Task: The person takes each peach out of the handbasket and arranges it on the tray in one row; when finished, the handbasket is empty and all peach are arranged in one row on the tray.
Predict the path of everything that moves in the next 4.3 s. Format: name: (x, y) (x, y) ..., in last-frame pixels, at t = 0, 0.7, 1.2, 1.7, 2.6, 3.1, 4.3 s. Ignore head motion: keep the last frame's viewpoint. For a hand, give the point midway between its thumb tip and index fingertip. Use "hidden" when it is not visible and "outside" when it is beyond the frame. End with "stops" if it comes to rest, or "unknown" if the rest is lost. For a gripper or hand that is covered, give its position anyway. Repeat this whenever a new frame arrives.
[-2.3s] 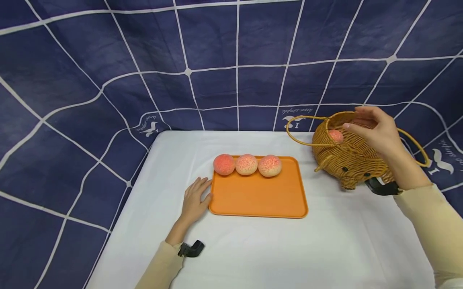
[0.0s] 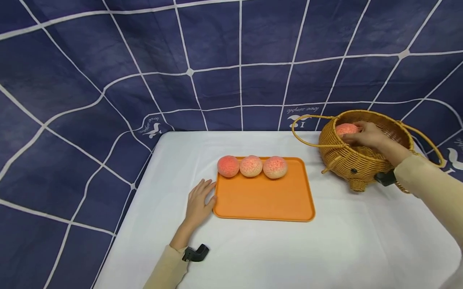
pink peach: (347, 131) (368, 123) (352, 140) (315, 159) (298, 165) (303, 168) (299, 168)
right hand: (351, 129) (371, 118) (356, 137) (317, 157) (300, 163) (306, 164) (301, 165)

